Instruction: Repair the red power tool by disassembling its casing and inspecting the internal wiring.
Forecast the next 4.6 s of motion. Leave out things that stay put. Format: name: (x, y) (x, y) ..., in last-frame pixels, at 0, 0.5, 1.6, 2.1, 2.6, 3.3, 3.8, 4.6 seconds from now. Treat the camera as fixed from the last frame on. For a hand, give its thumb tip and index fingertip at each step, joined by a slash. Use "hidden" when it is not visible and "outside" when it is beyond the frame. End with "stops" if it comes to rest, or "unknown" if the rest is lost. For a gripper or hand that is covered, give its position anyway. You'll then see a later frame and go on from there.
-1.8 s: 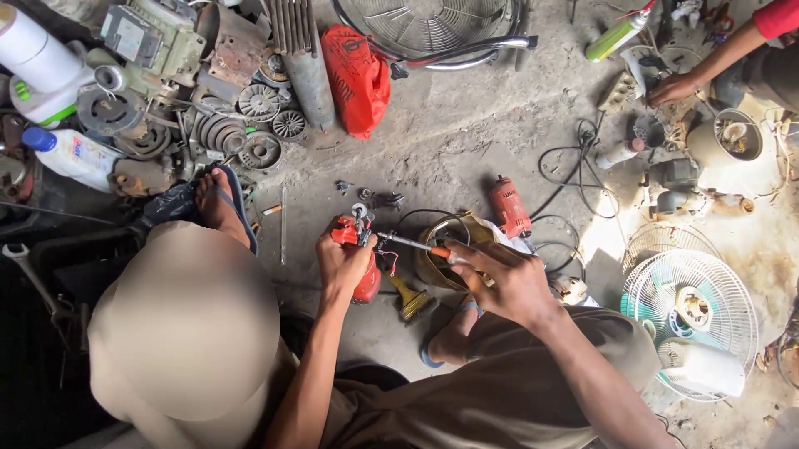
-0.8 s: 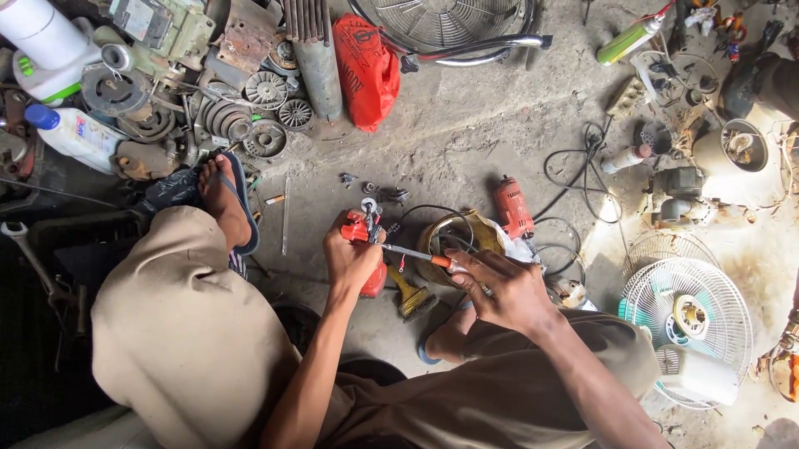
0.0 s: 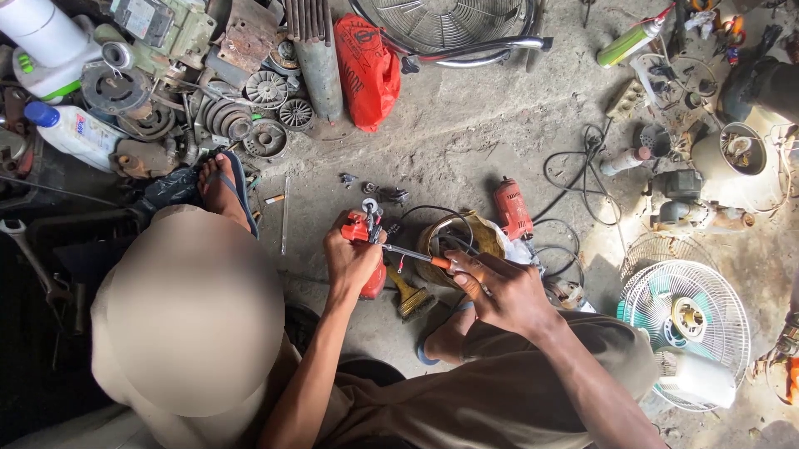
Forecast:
red angle grinder with open casing: (367, 253) (367, 254) (367, 249) (368, 250) (387, 273) (434, 230) (390, 245) (416, 260)
screwdriver with clear and orange handle: (439, 262) (441, 260) (440, 261) (434, 275) (454, 232) (477, 219) (490, 216) (470, 215)
left hand: (379, 237)/(370, 226) (380, 237)/(372, 227) (383, 239)/(375, 228) (380, 239)/(375, 233) (398, 242)/(387, 232) (455, 259)/(423, 193) (413, 232)/(407, 234) (411, 253)/(413, 234)
right hand: (461, 276)/(448, 257) (462, 274)/(448, 253) (455, 277)/(450, 257) (447, 299)/(440, 275) (435, 270)/(433, 271) (424, 232)/(444, 239) (466, 243)/(469, 233) (435, 250)/(450, 228)

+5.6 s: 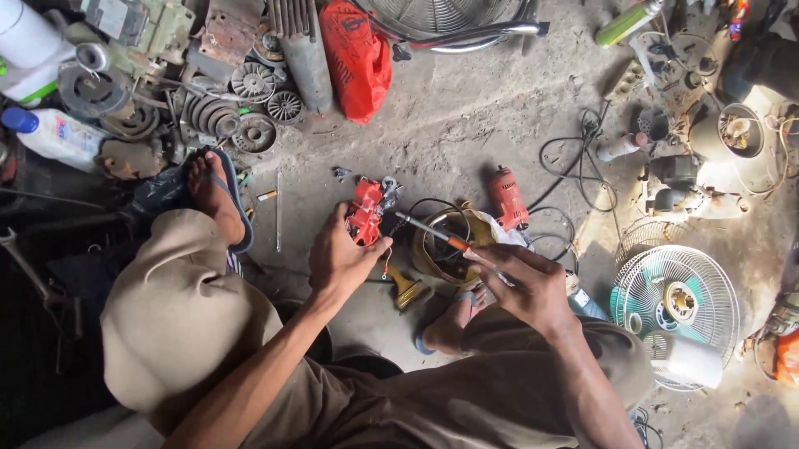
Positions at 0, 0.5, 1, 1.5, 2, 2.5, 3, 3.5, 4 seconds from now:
screwdriver with clear and orange handle: (457, 244) (452, 241) (451, 244) (442, 254) (444, 245) (440, 261) (440, 247) (439, 256) (438, 265)
left hand: (383, 244)/(355, 212) (390, 239)/(358, 206) (379, 242)/(356, 206) (367, 251)/(352, 214) (369, 254)/(347, 213) (367, 262)/(353, 221) (367, 252)/(347, 213) (362, 255)/(350, 218) (371, 259)/(355, 222)
right hand: (474, 264)/(469, 253) (468, 262)/(463, 251) (477, 271)/(467, 259) (468, 273)/(452, 257) (467, 264)/(461, 244) (451, 249)/(468, 288) (459, 268)/(455, 243) (453, 269)/(448, 254) (459, 265)/(437, 277)

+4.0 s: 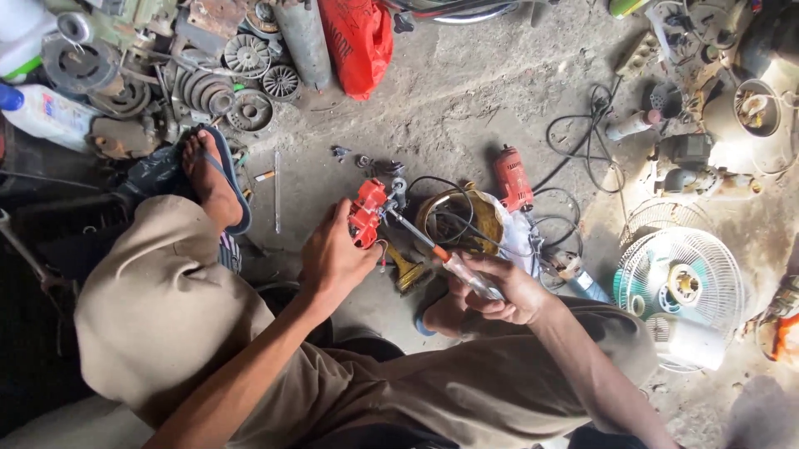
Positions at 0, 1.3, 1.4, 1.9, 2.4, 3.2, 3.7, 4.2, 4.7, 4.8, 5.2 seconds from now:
red angle grinder with open casing: (367, 215) (367, 217) (367, 225) (393, 261) (374, 232) (367, 231) (366, 234) (373, 236) (359, 224) (360, 226) (365, 231)
screwdriver with clear and orange handle: (441, 253) (444, 254) (454, 254) (456, 227) (466, 251) (457, 261) (447, 258) (454, 282) (449, 252) (449, 255) (446, 265)
left hand: (371, 248)/(353, 209) (384, 241)/(366, 208) (390, 240)/(368, 204) (416, 240)/(400, 215) (408, 229)/(393, 224) (402, 227)/(377, 224) (394, 238)/(375, 227) (390, 243)/(378, 231) (376, 226)/(366, 218) (377, 228)/(368, 220) (378, 240)/(372, 228)
right hand: (463, 254)/(439, 266) (462, 263)/(437, 246) (472, 267)/(447, 243) (467, 241)/(453, 217) (476, 270)/(465, 248) (465, 276)/(453, 255) (482, 277)/(453, 262) (472, 277)/(445, 276) (458, 268)/(454, 248) (462, 271)/(457, 249) (454, 279)/(446, 257)

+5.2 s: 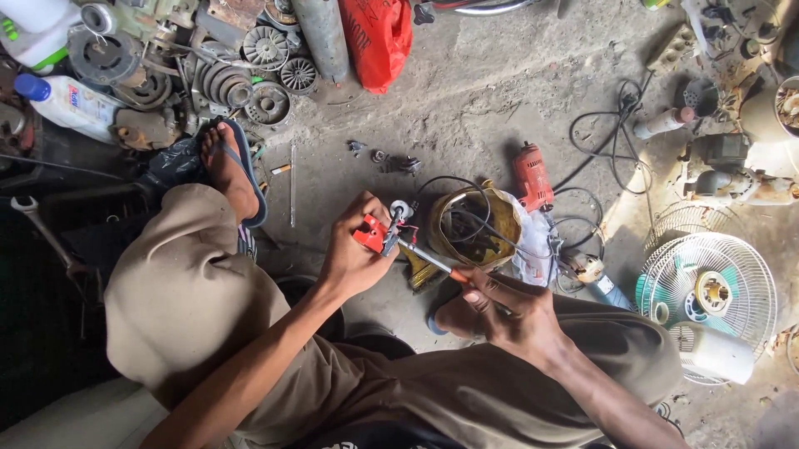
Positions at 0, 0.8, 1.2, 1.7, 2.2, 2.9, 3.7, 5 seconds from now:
red angle grinder with open casing: (375, 236) (373, 226) (378, 232) (380, 225) (383, 229) (385, 227) (379, 222) (379, 217)
screwdriver with clear and orange handle: (457, 276) (461, 263) (454, 281) (461, 267) (455, 266) (460, 284) (452, 267) (446, 258)
left hand: (388, 244)/(382, 233) (390, 230)/(383, 221) (392, 241)/(385, 232) (397, 231)/(392, 223) (395, 240)/(392, 227) (397, 241)/(394, 231) (395, 234)/(391, 219) (402, 225)/(394, 211)
right hand: (465, 290)/(457, 268) (475, 283)/(472, 254) (468, 295)/(451, 277) (465, 294)/(469, 264) (468, 288)/(451, 260) (476, 280)/(442, 263) (468, 280)/(446, 258) (478, 276)/(444, 254)

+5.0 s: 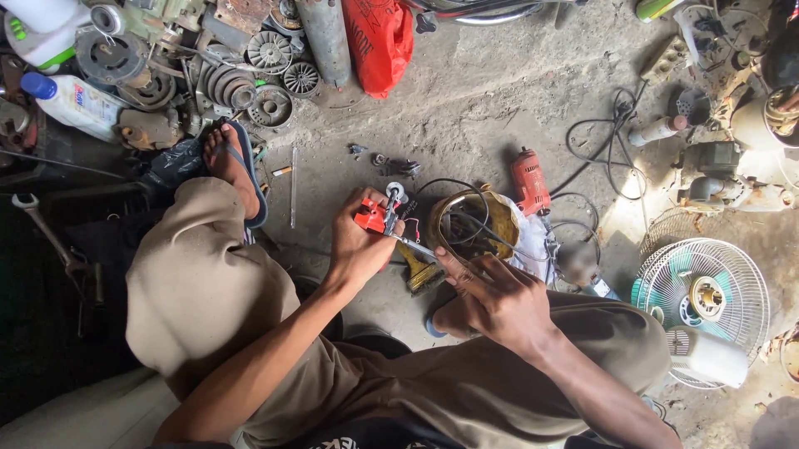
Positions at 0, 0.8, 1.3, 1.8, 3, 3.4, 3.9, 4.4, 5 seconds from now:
red angle grinder with open casing: (375, 218) (388, 233) (393, 240) (369, 233) (384, 281) (417, 280) (409, 277) (419, 305) (386, 262)
screwdriver with clear and orange handle: (439, 258) (434, 273) (449, 301) hidden hidden hidden hidden (377, 206) hidden
left hand: (397, 227)/(389, 213) (396, 241)/(393, 231) (403, 248)/(400, 238) (386, 220)/(381, 206) (410, 259)/(392, 237) (417, 252)/(430, 198) (443, 260)/(436, 241) (443, 306)/(453, 258) (407, 247)/(402, 241)
right hand: (471, 277)/(438, 255) (443, 289)/(418, 275) (441, 271)/(452, 315) (439, 258)/(432, 241) (409, 339)/(385, 290) (410, 309)/(400, 295) (408, 290)/(412, 290) (433, 356)/(429, 310) (430, 275)/(422, 278)

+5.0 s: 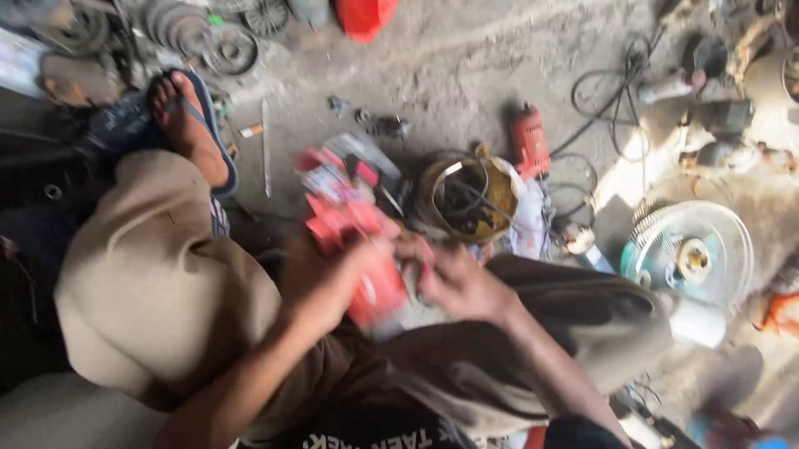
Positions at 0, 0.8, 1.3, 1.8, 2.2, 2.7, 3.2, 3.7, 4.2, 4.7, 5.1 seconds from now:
red angle grinder with open casing: (360, 249) (292, 203) (332, 207) (343, 199) (343, 196) (340, 204) (345, 203) (348, 193) (344, 184) (354, 180) (345, 206)
yellow-handled paintbrush: hidden (401, 226) (405, 230) (402, 234) (393, 220) (395, 215) (486, 186) (393, 261) (421, 236) (433, 194) (429, 232)
left hand: (385, 232)/(379, 222) (323, 182)/(302, 158) (366, 198)/(349, 180) (367, 209)/(353, 183) (374, 208)/(367, 188) (361, 214)/(351, 185) (372, 207)/(361, 189) (374, 208)/(361, 181) (364, 202)/(352, 172) (372, 202)/(348, 170) (381, 217)/(369, 204)
right hand: (414, 271)/(403, 268) (384, 227)/(399, 221) (381, 209)/(367, 185) (380, 207)/(366, 196) (406, 280)/(373, 181) (394, 203)/(374, 196) (435, 181)/(437, 162) (380, 230)/(375, 217) (398, 209)/(384, 202) (427, 204)/(423, 196) (422, 238)/(387, 205)

